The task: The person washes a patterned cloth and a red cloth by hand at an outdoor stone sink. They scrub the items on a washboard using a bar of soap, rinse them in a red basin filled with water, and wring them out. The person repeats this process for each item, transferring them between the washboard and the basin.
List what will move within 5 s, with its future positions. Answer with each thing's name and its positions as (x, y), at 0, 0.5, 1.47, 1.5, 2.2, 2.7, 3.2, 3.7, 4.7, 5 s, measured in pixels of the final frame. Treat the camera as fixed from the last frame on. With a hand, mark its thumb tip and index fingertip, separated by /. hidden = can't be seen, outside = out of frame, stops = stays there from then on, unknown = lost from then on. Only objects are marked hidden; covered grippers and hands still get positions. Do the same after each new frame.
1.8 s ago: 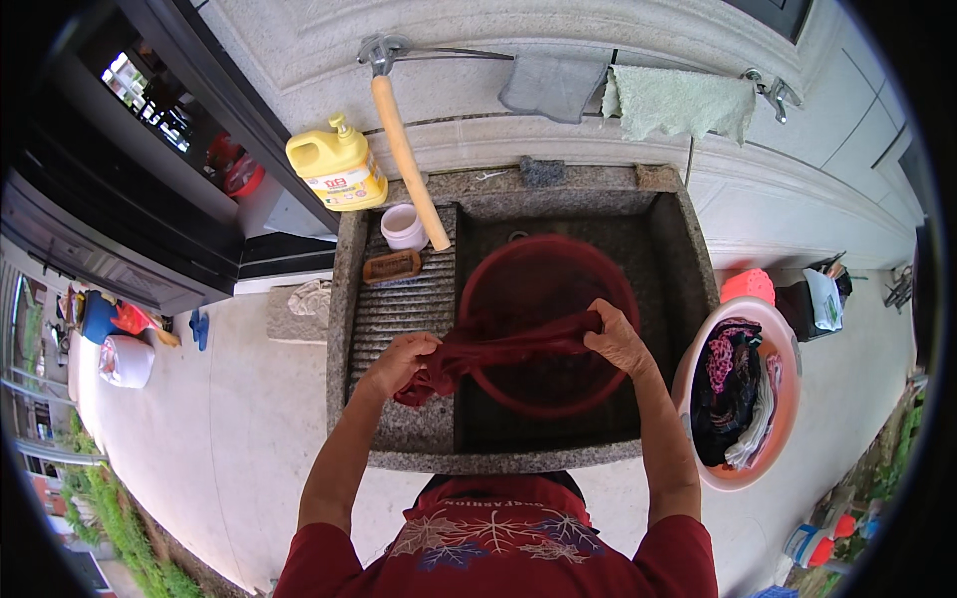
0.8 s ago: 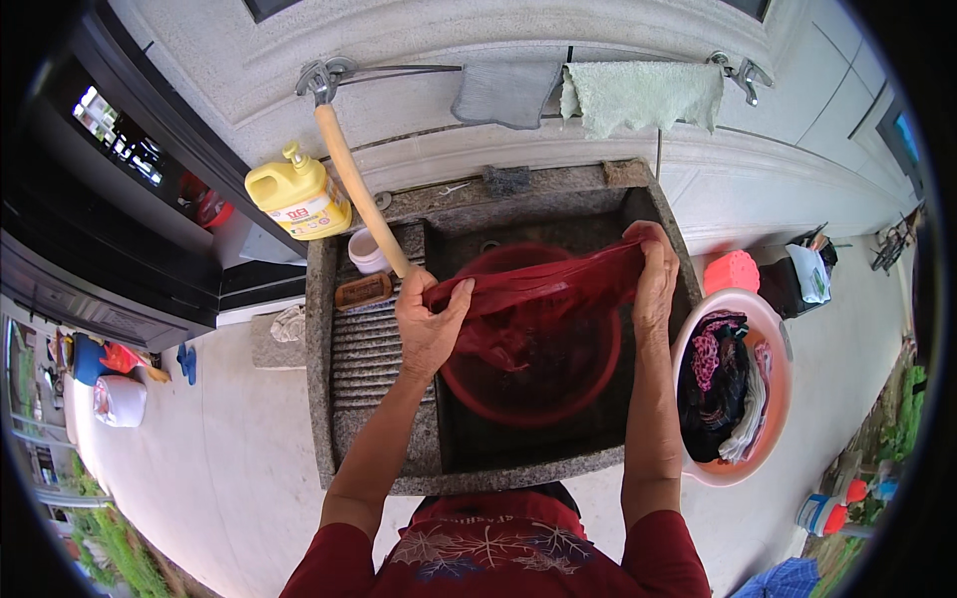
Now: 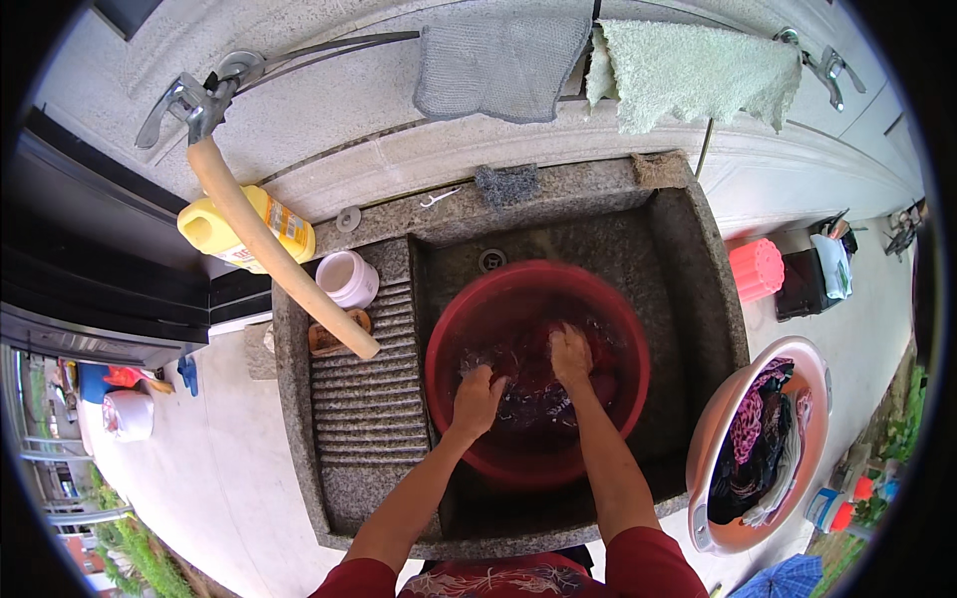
dark red cloth: (531, 374) (588, 419) (420, 438) (421, 437) (393, 438) (411, 430) (400, 432) (402, 424) (409, 414) (414, 415)
left hand: (500, 381)/(489, 379) (507, 508)/(482, 478) (369, 460)/(346, 436) (364, 452)/(341, 428) (330, 425)/(313, 418) (363, 419)/(349, 407) (361, 421)/(348, 410) (362, 421)/(349, 410) (342, 408)/(342, 395) (343, 404)/(343, 390)
right hand: (550, 335)/(555, 322) (725, 222)/(693, 234) (395, 418)/(393, 393) (390, 426)/(386, 401) (425, 360)/(420, 341) (352, 324)/(343, 295) (358, 298)/(367, 284) (356, 303)/(369, 284) (391, 469)/(379, 461) (424, 405)/(415, 388)

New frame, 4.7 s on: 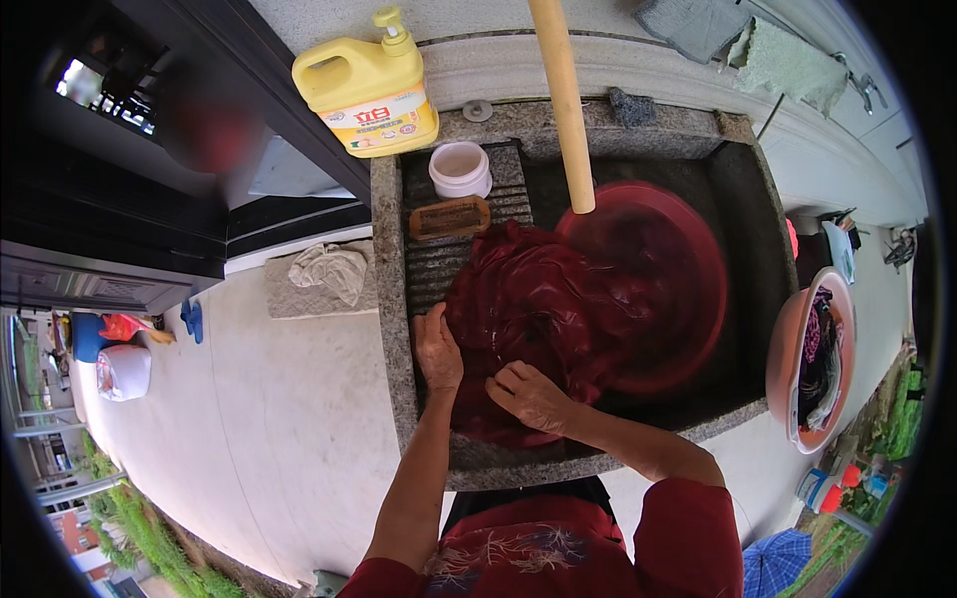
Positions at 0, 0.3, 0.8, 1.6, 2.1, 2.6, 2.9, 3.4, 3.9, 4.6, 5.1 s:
dark red cloth: (526, 321) (529, 324) (531, 321) (553, 326) (570, 337) (558, 323) (558, 326) (563, 340) (562, 336) (540, 317) (534, 323)
left hand: (442, 319)/(442, 304) (442, 314)/(445, 298) (462, 319)/(450, 313) (491, 362)/(463, 325) (516, 364)/(483, 322) (515, 371)/(478, 329) (507, 362)/(460, 327) (506, 369)/(470, 327) (508, 366)/(473, 328) (497, 355)/(483, 332) (510, 375)/(504, 340)
right hand: (503, 385)/(492, 376) (541, 313)/(536, 292) (500, 279)/(517, 254) (486, 345)/(496, 345) (491, 351)/(507, 351) (482, 324)/(494, 327) (469, 337)/(482, 336) (477, 378)/(491, 375) (478, 371)/(495, 367) (501, 242)/(517, 249) (522, 259)/(540, 256)

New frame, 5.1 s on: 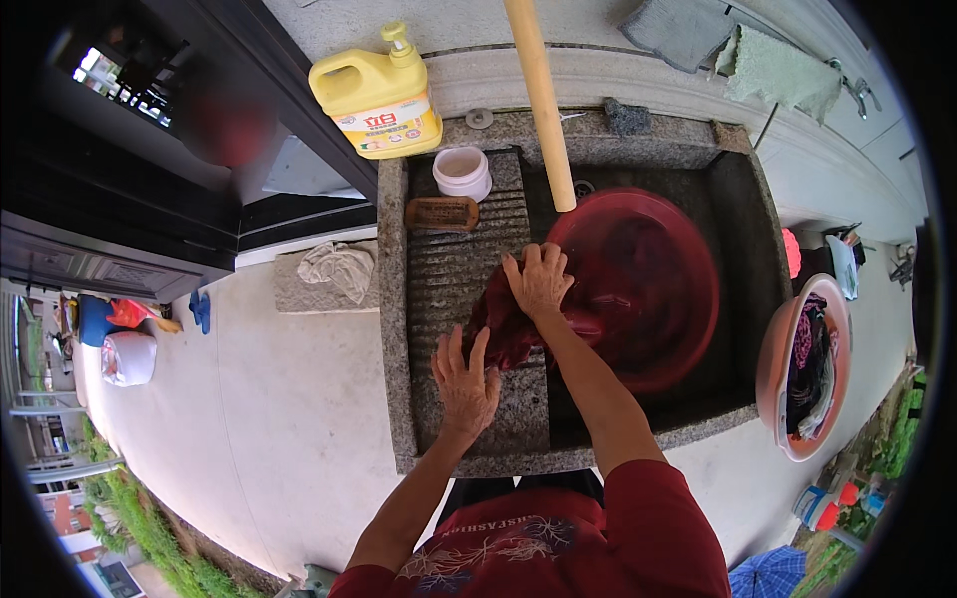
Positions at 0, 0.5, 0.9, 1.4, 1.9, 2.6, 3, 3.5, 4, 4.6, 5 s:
left hand: (496, 370)/(491, 335) (469, 384)/(460, 368) (502, 373)/(476, 332) (505, 371)/(474, 328) (507, 376)/(470, 333) (497, 375)/(454, 328) (502, 365)/(469, 328) (500, 369)/(464, 328) (492, 367)/(451, 337) (487, 319)/(465, 311) (463, 319)/(450, 296)
right hand: (511, 260)/(528, 258) (496, 250)/(507, 232) (468, 324)/(484, 317) (468, 282)/(481, 278) (462, 274)/(475, 271) (442, 364)/(455, 364) (462, 284)/(479, 280) (469, 310)/(480, 302) (572, 233)/(563, 240) (550, 266)/(510, 285) (602, 256)/(585, 259)

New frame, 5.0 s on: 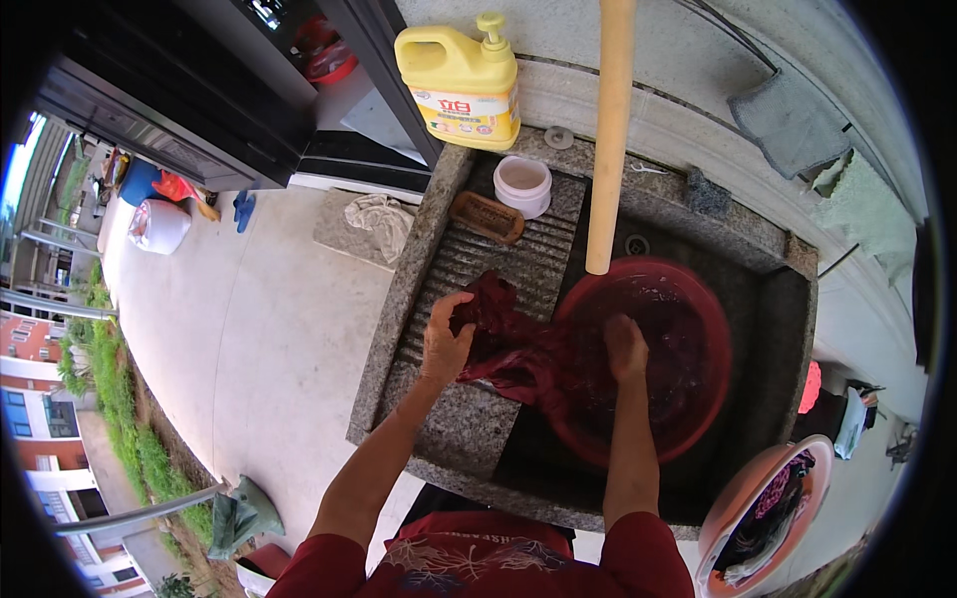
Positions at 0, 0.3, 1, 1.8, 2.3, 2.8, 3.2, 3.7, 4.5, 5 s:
dark red cloth: (511, 347) (519, 357) (529, 362) (533, 345) (538, 355) (533, 360) (524, 334) (522, 338) (521, 335) (506, 323)
left hand: (471, 326)/(468, 299) (501, 357)/(493, 318) (487, 378)/(467, 329) (497, 378)/(482, 328) (494, 377)/(482, 329) (490, 376)/(480, 330) (496, 378)/(485, 333) (492, 375)/(473, 330) (511, 306)/(509, 295) (499, 284)/(490, 281)
right hand: (632, 320)/(617, 315) (516, 306)/(519, 290) (459, 344)/(471, 343) (489, 274)/(501, 278) (482, 305)/(489, 306) (473, 319)/(486, 323) (522, 257)/(529, 265) (632, 308)/(620, 304) (525, 297)/(535, 305) (513, 288)/(519, 300)

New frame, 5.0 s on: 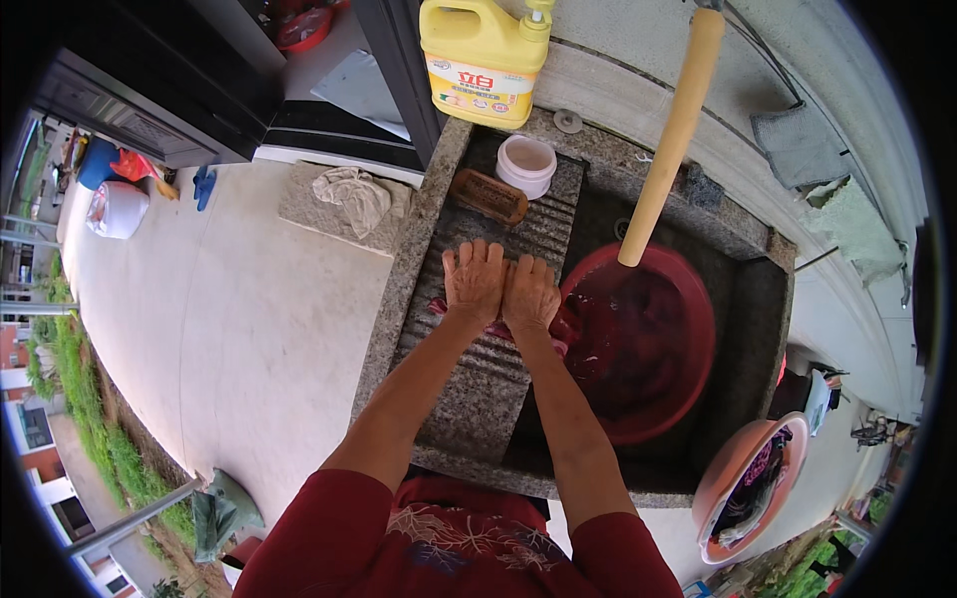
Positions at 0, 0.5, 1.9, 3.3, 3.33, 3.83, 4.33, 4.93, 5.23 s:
dark red cloth: (505, 306) (499, 311) (501, 319) (491, 325) (491, 325) (470, 344) (483, 333) (484, 344) (479, 346)
left hand: (498, 267)/(490, 264) (492, 265)/(484, 265) (511, 291)/(499, 272) (454, 349)/(447, 329) (449, 354)/(441, 333) (478, 387)/(463, 357) (477, 370)/(463, 349) (465, 304)/(458, 291) (462, 306)/(455, 294)
right hand: (513, 272)/(520, 284) (509, 268)/(516, 282) (518, 268)/(523, 283) (536, 267)/(551, 252) (539, 265)/(555, 251) (475, 302)/(486, 299) (502, 262)/(519, 245) (522, 192)/(528, 172) (519, 196)/(519, 194)

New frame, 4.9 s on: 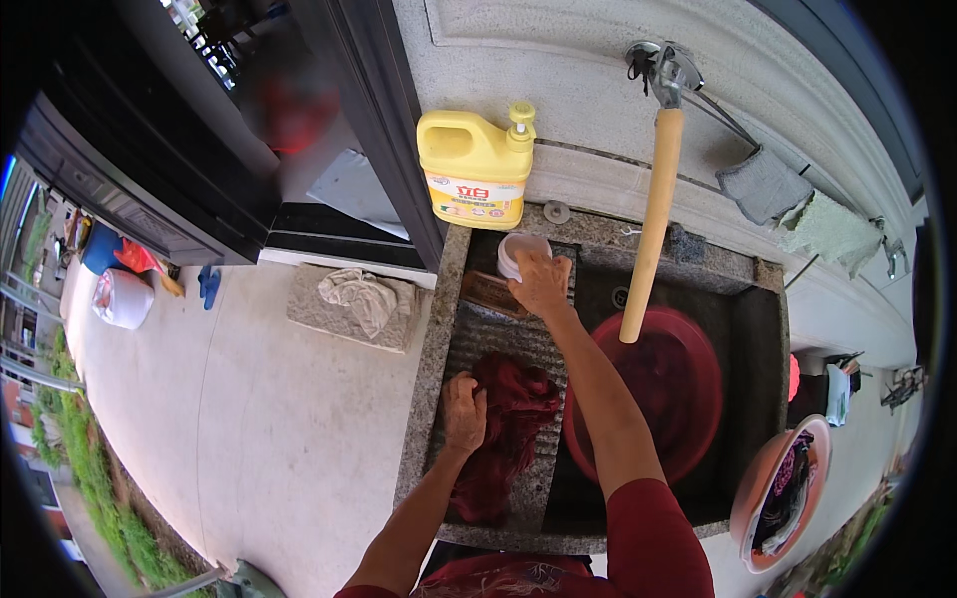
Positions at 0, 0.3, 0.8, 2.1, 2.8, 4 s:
dark red cloth: (505, 426) (502, 429) (500, 426) (502, 427) (504, 446) (514, 418)
left hand: (483, 392)/(475, 382) (480, 395)/(472, 385) (477, 392)/(469, 383) (493, 390)/(471, 365) (488, 415)/(486, 405) (512, 355)/(501, 343)
right hand: (520, 280)/(523, 261) (517, 283)/(517, 281) (512, 331)/(512, 325) (521, 363)/(534, 348) (504, 405)/(512, 398) (522, 352)/(529, 343)

